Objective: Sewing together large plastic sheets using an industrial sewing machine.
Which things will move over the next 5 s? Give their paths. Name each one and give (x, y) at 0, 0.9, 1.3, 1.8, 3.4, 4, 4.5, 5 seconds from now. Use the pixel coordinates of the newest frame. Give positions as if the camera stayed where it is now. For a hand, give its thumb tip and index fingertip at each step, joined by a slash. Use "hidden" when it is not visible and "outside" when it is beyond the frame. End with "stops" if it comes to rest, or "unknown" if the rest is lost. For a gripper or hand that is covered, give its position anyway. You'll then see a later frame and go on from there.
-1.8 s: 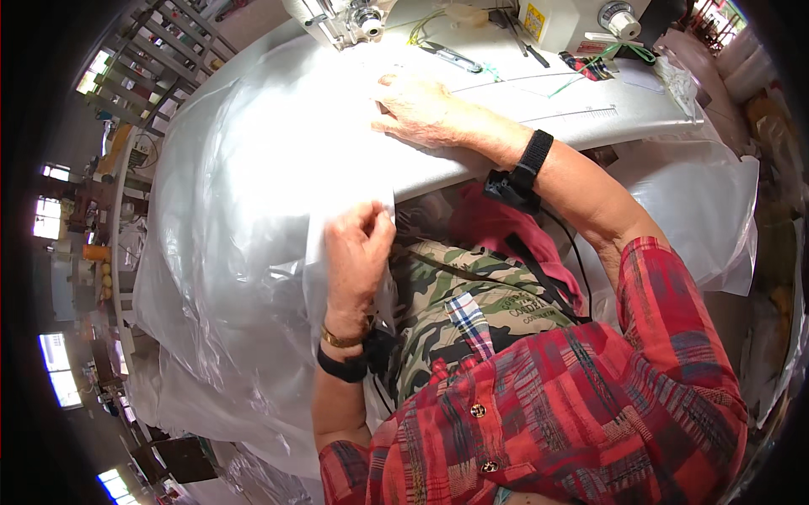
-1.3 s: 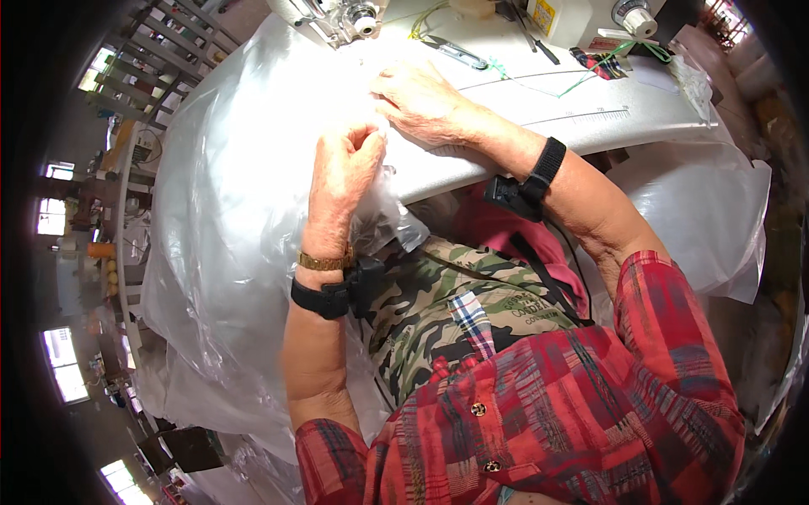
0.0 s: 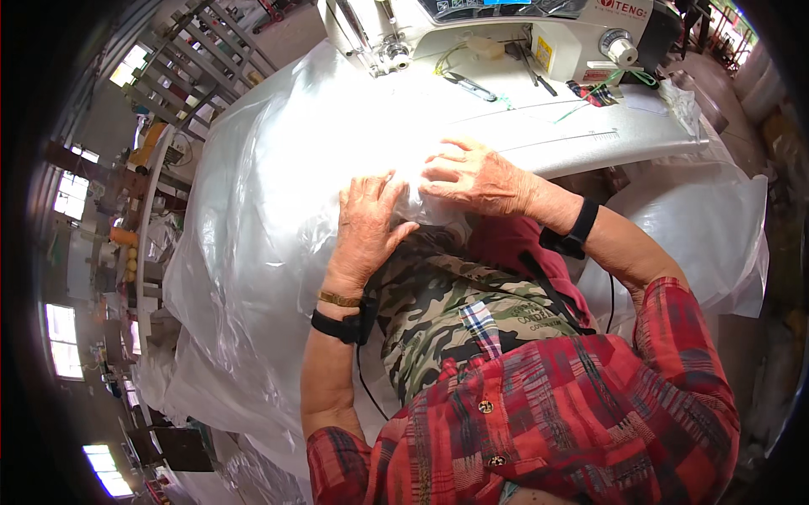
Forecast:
large translucent plastic sheet: (278, 215) (272, 218) (272, 219) (273, 215) (271, 228) (269, 229) (272, 225) (272, 210)
left hand: (412, 226)/(403, 184) (393, 182)/(378, 185) (404, 172)/(397, 167) (406, 173)/(408, 166) (419, 184)/(414, 179) (411, 194)/(412, 182) (407, 196)/(410, 178) (406, 183)/(409, 177)
right hand: (444, 204)/(426, 186) (415, 181)/(398, 156) (419, 176)/(421, 165) (436, 177)/(422, 160) (436, 175)/(421, 166) (438, 175)/(420, 168) (442, 179)/(419, 174) (428, 177)/(417, 163)

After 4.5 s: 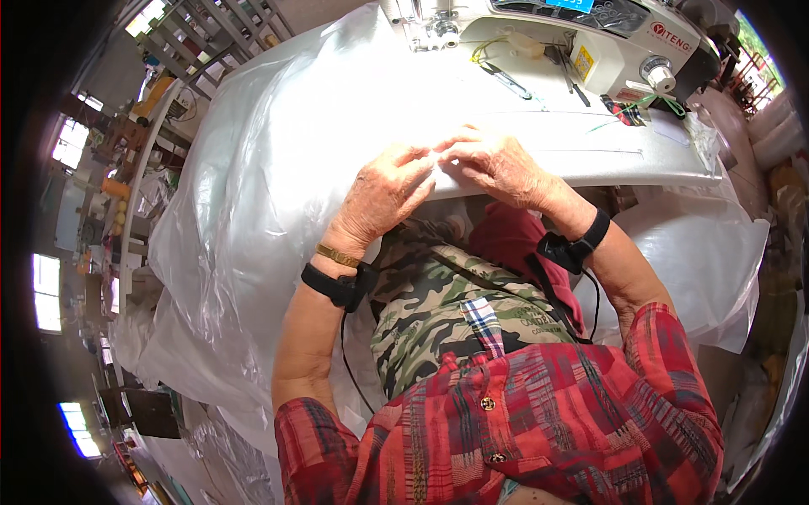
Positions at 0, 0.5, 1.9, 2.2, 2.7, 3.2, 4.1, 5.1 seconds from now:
large translucent plastic sheet: (278, 189) (280, 173) (276, 150) (270, 160) stops
left hand: (427, 180)/(433, 161) (427, 166)/(432, 160) (422, 112)/(422, 108) (421, 114)/(420, 111) (423, 111)/(418, 107) (416, 103)/(410, 102) (409, 111)/(409, 109) (407, 98)/(405, 95)
right hand: (465, 168)/(442, 159) (451, 164)/(441, 148) (434, 118)/(436, 113) (433, 118)/(441, 110) (431, 101)/(440, 101) (435, 100)/(446, 103) (445, 109)/(444, 105) (448, 109)/(447, 105)

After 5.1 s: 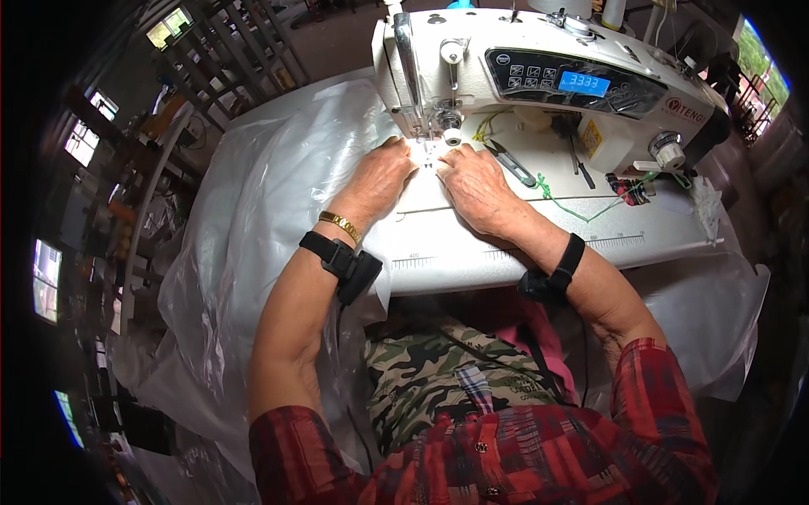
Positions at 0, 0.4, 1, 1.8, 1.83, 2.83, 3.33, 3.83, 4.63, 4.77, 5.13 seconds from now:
large translucent plastic sheet: (278, 227) (281, 226) (296, 257) (304, 278) (303, 276) (315, 268) (318, 273) (328, 293) (324, 306) (328, 306) (325, 315)
left hand: (411, 171)/(409, 167) (406, 154)/(420, 143) (328, 217)/(311, 221) (231, 304)/(228, 300) (232, 299)/(228, 293) (307, 237)/(307, 224) (311, 238)/(309, 223) (313, 251)/(304, 233) (433, 306)/(413, 288) (422, 311)/(414, 309) (423, 332)/(421, 329)
right hand: (451, 185)/(450, 179) (456, 181)/(454, 174) (457, 185)/(456, 173) (387, 328)/(376, 311) (383, 330)/(372, 317) (355, 312)/(351, 317) (341, 299)/(346, 294) (402, 382)/(392, 380) (438, 325)/(439, 324) (435, 331)/(437, 334) (429, 369)/(440, 363)

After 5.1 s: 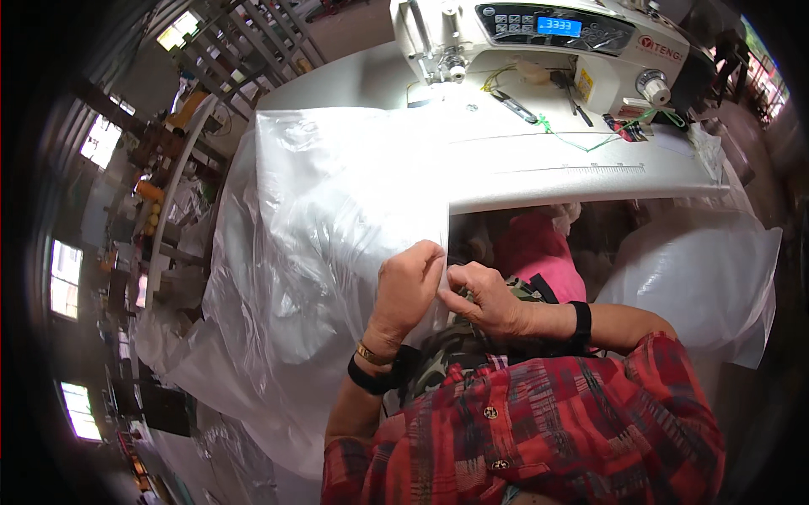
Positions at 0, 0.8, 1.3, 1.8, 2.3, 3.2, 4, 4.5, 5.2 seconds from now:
large translucent plastic sheet: (344, 240) (333, 263) (331, 267) (335, 264) (333, 249) (342, 178) (331, 201) (330, 206) (332, 211)
left hand: (436, 259)/(435, 256) (437, 267)/(431, 262) (446, 266)/(447, 264) (435, 270)/(435, 250) (439, 277)/(440, 253) (450, 160)/(447, 164) (340, 177)/(325, 162) stops
right hand: (441, 294)/(453, 291) (454, 182)/(437, 181) (454, 184)/(441, 178) (441, 173)/(442, 157) (438, 155)/(444, 133) (446, 142)/(452, 136) (443, 181)/(438, 169) (379, 316)/(371, 306) (419, 291)/(413, 280)

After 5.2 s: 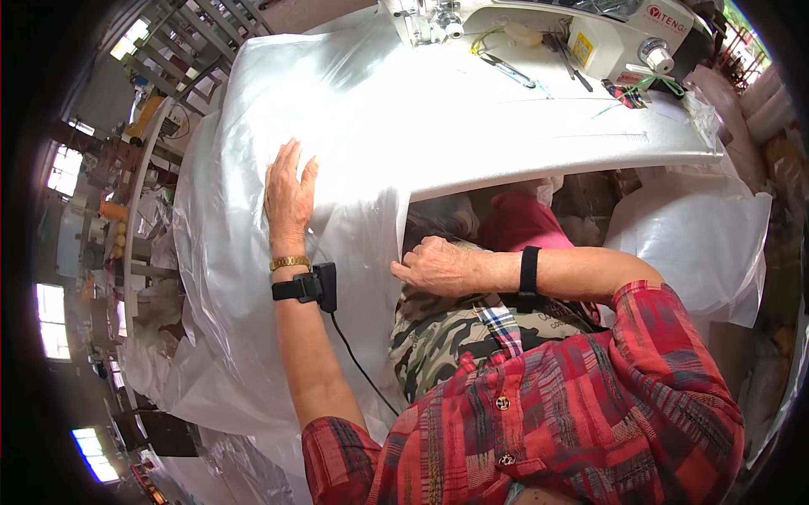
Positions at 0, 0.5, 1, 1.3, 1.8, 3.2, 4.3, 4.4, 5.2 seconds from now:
large translucent plastic sheet: (310, 202) (332, 200) (327, 215) (323, 227) (316, 220) (316, 150) (307, 192) (307, 192) (314, 196)
left hand: (316, 158)/(296, 142) (311, 162)/(295, 146) (430, 272)/(420, 259) (430, 286)/(431, 279) (432, 299)/(433, 283) (442, 157)/(438, 162) (327, 159)/(311, 141) stops
right hand: (417, 278)/(409, 268) (455, 338)/(455, 329) (460, 335)/(461, 324) (451, 343)/(453, 330) (454, 332)/(449, 323) (433, 116)/(440, 110) (447, 223)/(446, 226) (447, 221)/(443, 228) (425, 202)/(425, 223)

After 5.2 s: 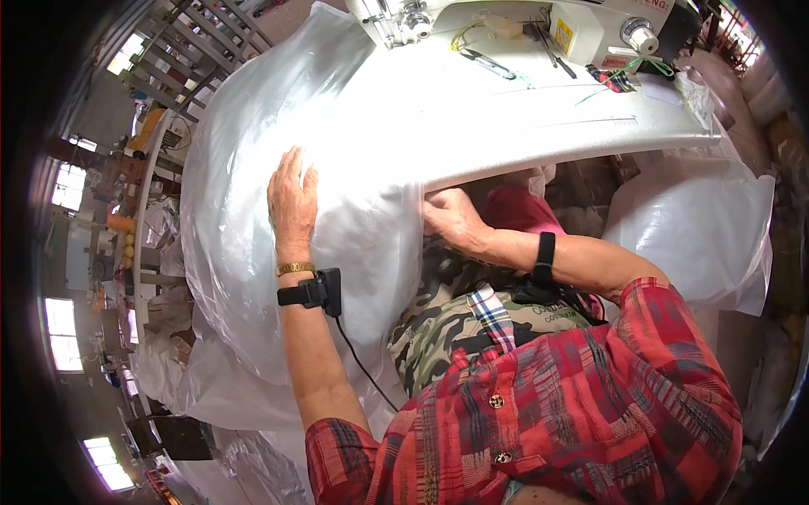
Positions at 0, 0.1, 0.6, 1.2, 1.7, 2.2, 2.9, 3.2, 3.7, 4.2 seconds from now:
large translucent plastic sheet: (303, 202) (303, 204) (320, 199) (304, 215) (300, 229) (296, 255) (291, 243) (295, 222) (301, 177) (290, 173)
left hand: (313, 167)/(298, 150) (312, 168)/(297, 150) (313, 166)/(299, 146) (425, 261)/(405, 235) (436, 286)/(435, 272) (423, 291)/(413, 296) (418, 323)/(408, 279) (434, 305)/(430, 278) (443, 265)/(441, 258) (421, 169)/(415, 174)
right hand: (411, 202)/(414, 223) (402, 220)/(414, 236) (433, 296)/(434, 298) (440, 272)/(433, 268) (443, 308)/(439, 299) (454, 281)/(434, 274) (415, 128)/(409, 125) (415, 122)/(412, 113) (414, 123)/(412, 102) (415, 118)/(413, 99)

